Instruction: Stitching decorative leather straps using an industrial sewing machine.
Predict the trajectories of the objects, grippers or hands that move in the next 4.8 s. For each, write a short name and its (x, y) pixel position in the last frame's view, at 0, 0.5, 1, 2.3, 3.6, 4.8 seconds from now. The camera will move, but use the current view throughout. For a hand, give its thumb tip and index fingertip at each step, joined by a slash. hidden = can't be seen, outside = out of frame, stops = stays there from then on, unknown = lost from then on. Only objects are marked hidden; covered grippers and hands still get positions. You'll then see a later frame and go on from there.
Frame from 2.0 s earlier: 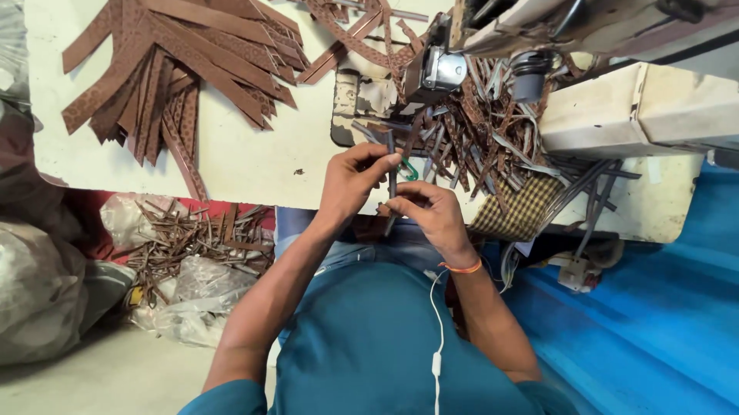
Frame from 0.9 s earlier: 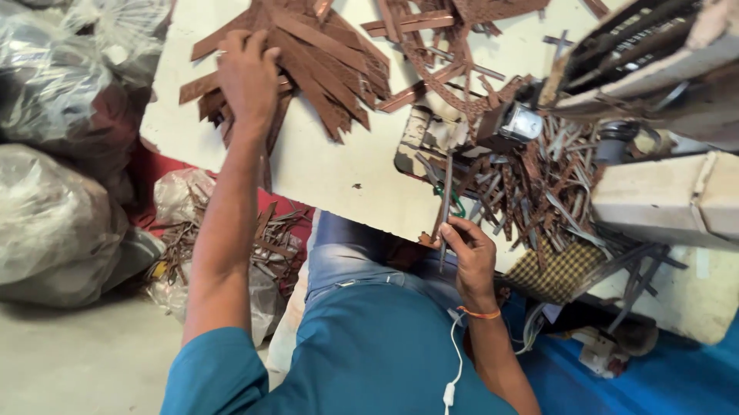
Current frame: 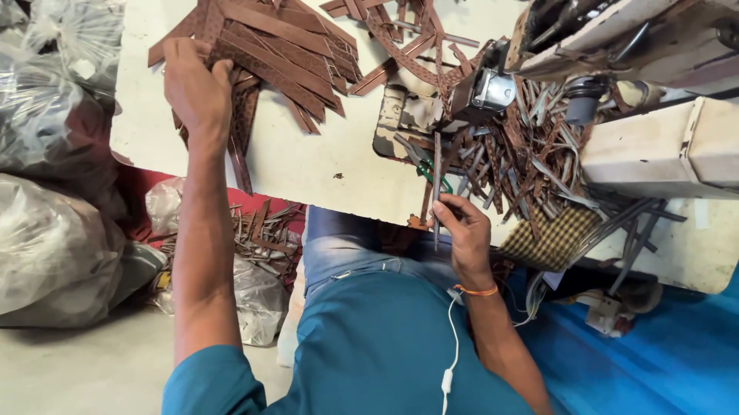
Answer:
thin grey strip: (438, 188) (441, 188) (445, 191) (454, 199) (467, 205) (457, 172)
brown V-shaped leather strap: (210, 48) (449, 205) (452, 207) (455, 198) (459, 230) (459, 203)
left hand: (225, 63)/(203, 51) (431, 193)/(435, 192) (442, 200)/(446, 192) (442, 193)/(445, 183) (454, 230)/(457, 215) (456, 194)/(447, 182)
right hand: (436, 208)/(435, 198) (441, 213)/(436, 202) (449, 217)/(446, 198) (459, 231)/(457, 211) (471, 206)/(481, 194) (459, 214)/(471, 191)

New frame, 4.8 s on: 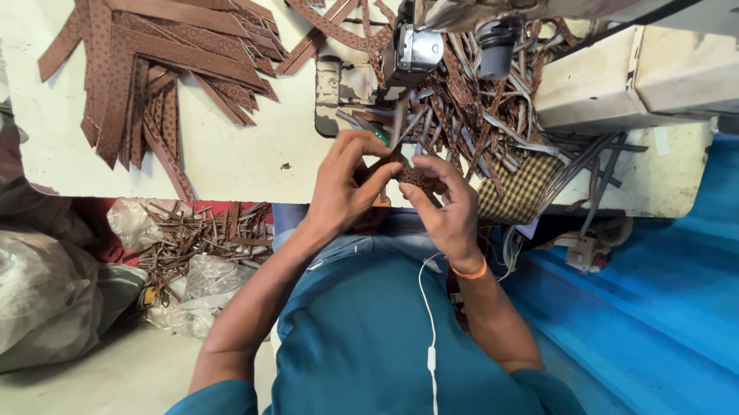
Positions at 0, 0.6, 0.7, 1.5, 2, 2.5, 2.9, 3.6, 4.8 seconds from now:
thin grey strip: (395, 144) (385, 95) (383, 93) (388, 93) (387, 81) (389, 71) (390, 70) (339, 67) (295, 71)
brown V-shaped leather strap: (409, 174) (404, 81) (401, 78) (397, 78) (393, 73) (395, 58) (395, 54) (393, 60) (388, 46)
green thread snips: (374, 133) (374, 133) (374, 133) (374, 133) (374, 133) (374, 133) (374, 133) (374, 133) (364, 94)
left hand: (396, 169)/(386, 156) (397, 64)/(381, 42) (394, 61)/(382, 43) (392, 58)/(381, 43) (383, 42)/(388, 37) (388, 47)/(382, 11) (388, 51)/(385, 3) (397, 80)/(388, 74) (339, 74)/(337, 58)
right hand: (406, 188)/(415, 162) (398, 94)/(405, 39) (398, 92)/(407, 39) (402, 97)/(408, 56) (401, 85)/(389, 72) (419, 76)/(404, 44) (422, 76)/(405, 41) (468, 101)/(470, 79) (375, 102)/(362, 113)

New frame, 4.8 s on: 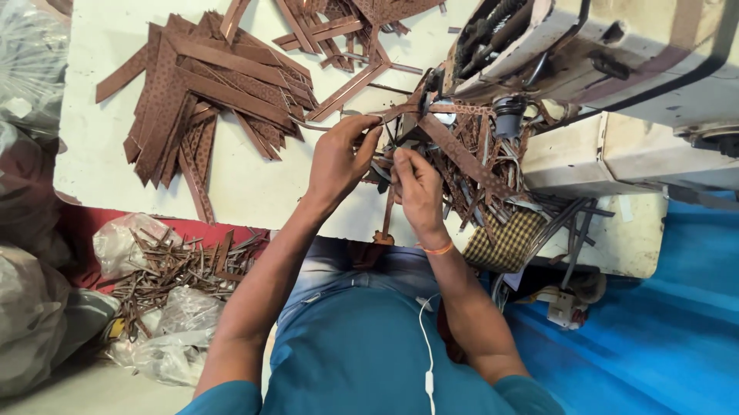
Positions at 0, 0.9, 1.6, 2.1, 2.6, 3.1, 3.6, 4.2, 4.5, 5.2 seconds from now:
brown V-shaped leather strap: (420, 114) (414, 105) (412, 85) (410, 78) (392, 63) (376, 88) stops
thin grey strip: hidden hidden hidden hidden hidden (499, 187) (457, 224) (419, 239) (404, 245) (405, 244)
green thread snips: (390, 148) (390, 193) stops
left hand: (377, 130)/(376, 118) (409, 137)/(414, 114) (420, 135)/(411, 102) (417, 99)/(423, 116) (401, 74)/(411, 91) (407, 201)/(410, 203) (453, 225)/(456, 225) (410, 243)/(411, 238) (400, 250)/(403, 241) (398, 243)/(399, 244)
right hand: (401, 155)/(386, 162) (440, 153)/(445, 119) (488, 162)/(495, 143) unknown

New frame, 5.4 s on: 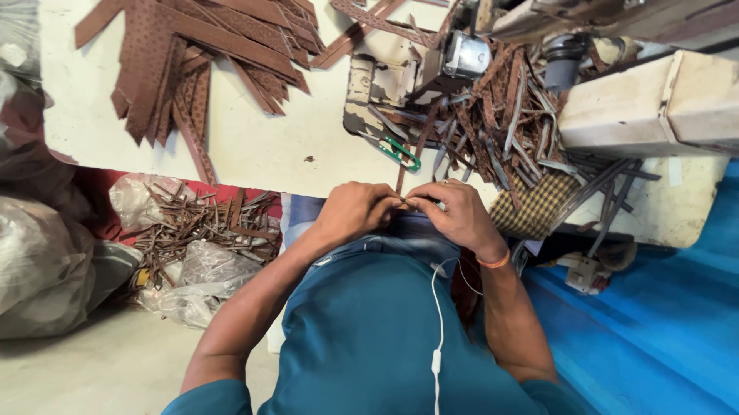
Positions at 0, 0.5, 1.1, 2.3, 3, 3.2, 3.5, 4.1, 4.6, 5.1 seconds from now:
thin grey strip: (404, 203) (380, 200) (370, 186) (420, 188) (418, 173) (417, 170) (416, 170) (417, 168) (411, 167) (412, 173)
brown V-shaped leather strap: (166, 23) (166, 23) (166, 23) (431, 191) (435, 191) (434, 190) (434, 190) (432, 184) (426, 168) (424, 168)
left hand: (397, 202)/(398, 204) (377, 202)/(362, 198) (321, 172)/(345, 155) (419, 188)/(416, 173) (421, 182)/(425, 163) (419, 182)/(424, 163) (420, 182)/(423, 162) (416, 177)/(415, 165) (411, 160)/(414, 153) (411, 161)/(411, 147)
right hand: (415, 201)/(413, 196) (392, 201)/(390, 196) (383, 190)/(384, 186) (422, 188)/(416, 177) (425, 192)/(419, 181) (424, 193)/(419, 181) (422, 194)/(420, 181) (421, 190)/(417, 177) (414, 200)/(410, 194) (413, 215)/(409, 208)

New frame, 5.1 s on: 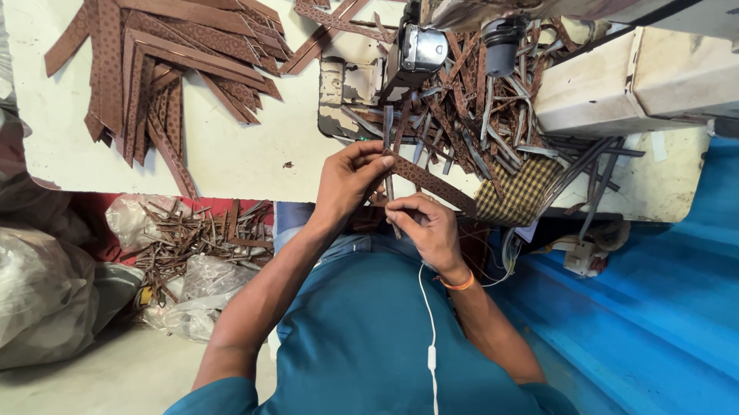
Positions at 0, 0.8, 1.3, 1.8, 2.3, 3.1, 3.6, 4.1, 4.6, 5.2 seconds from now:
thin grey strip: (389, 173) (414, 171) (420, 178) (425, 182) (427, 181) (421, 179) (414, 178) (411, 177) (410, 168) (423, 170)
brown V-shaped leather strap: (402, 167) (411, 189) (402, 195) (401, 207) (400, 206) (399, 205) (399, 205) (398, 205) (399, 197) (416, 199)
white power bank: (524, 232) (524, 232) (524, 232) (524, 232) (503, 187) (482, 199) (484, 198) (484, 199) (540, 223) (540, 223)
left hand: (386, 161)/(386, 147) (398, 189)/(407, 182) (402, 203)/(405, 189) (419, 206)/(420, 196) (422, 206)/(418, 195) (417, 201)/(411, 189) (411, 199)/(406, 187) (407, 199)/(405, 187) (404, 193)/(402, 180) (408, 193)/(408, 180)
right hand: (393, 214)/(389, 208) (417, 190)/(421, 180) (424, 198)/(428, 187) (499, 224)/(502, 218) (486, 190)/(511, 187) (484, 187)/(496, 188) (481, 190)/(502, 190) (476, 189)/(503, 188) (499, 209)/(511, 206) (432, 215)/(445, 188)

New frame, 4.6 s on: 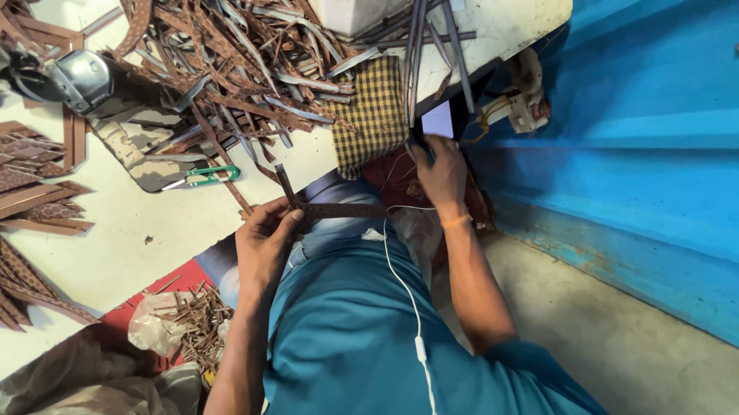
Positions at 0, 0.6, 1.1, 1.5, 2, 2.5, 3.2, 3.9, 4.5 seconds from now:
thin grey strip: (288, 189) (278, 198) (254, 207) (253, 212) (263, 217) (271, 213) (262, 212) (174, 184) (152, 185)
brown V-shaped leather strap: (311, 211) (305, 219) (276, 220) (272, 222) (278, 229) (282, 229) (279, 221) (175, 169) (145, 156)
left hand: (297, 216)/(292, 203) (291, 222)/(287, 206) (267, 227)/(258, 221) (261, 228)/(264, 216) (268, 233)/(269, 219) (276, 237)/(273, 218) (268, 229)/(274, 215) (163, 162)/(145, 151) (123, 153)/(120, 141)
right hand: (416, 148)/(426, 136) (306, 240)/(301, 206) (280, 232)/(272, 214) (282, 226)/(268, 209) (272, 224)/(269, 209) (270, 220)/(276, 210) (284, 227)/(274, 212) (185, 189)/(153, 159) (147, 176)/(119, 142)

